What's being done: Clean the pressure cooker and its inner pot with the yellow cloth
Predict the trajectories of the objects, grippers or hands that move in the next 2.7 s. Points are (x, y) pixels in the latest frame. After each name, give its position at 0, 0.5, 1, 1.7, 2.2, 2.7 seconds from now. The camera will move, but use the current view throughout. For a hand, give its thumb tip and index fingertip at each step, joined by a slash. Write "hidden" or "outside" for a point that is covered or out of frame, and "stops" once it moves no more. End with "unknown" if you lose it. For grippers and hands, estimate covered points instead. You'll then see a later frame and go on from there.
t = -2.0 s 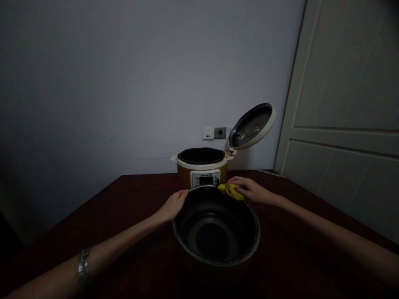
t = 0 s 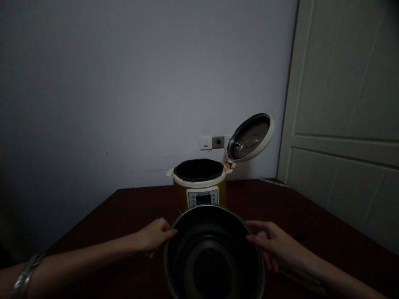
orange inner pot with black interior: (214, 257) (221, 243) (198, 137) (194, 150) (196, 157) (198, 160)
left hand: (184, 229)/(166, 241) (172, 211)/(149, 221) (163, 121)/(152, 118) (175, 140)/(167, 141) (178, 146)/(170, 147) (179, 150)/(172, 151)
right hand: (243, 235)/(239, 224) (256, 207)/(243, 201) (231, 107)/(235, 110) (213, 136)/(217, 135) (215, 143)/(219, 143) (215, 148)/(219, 149)

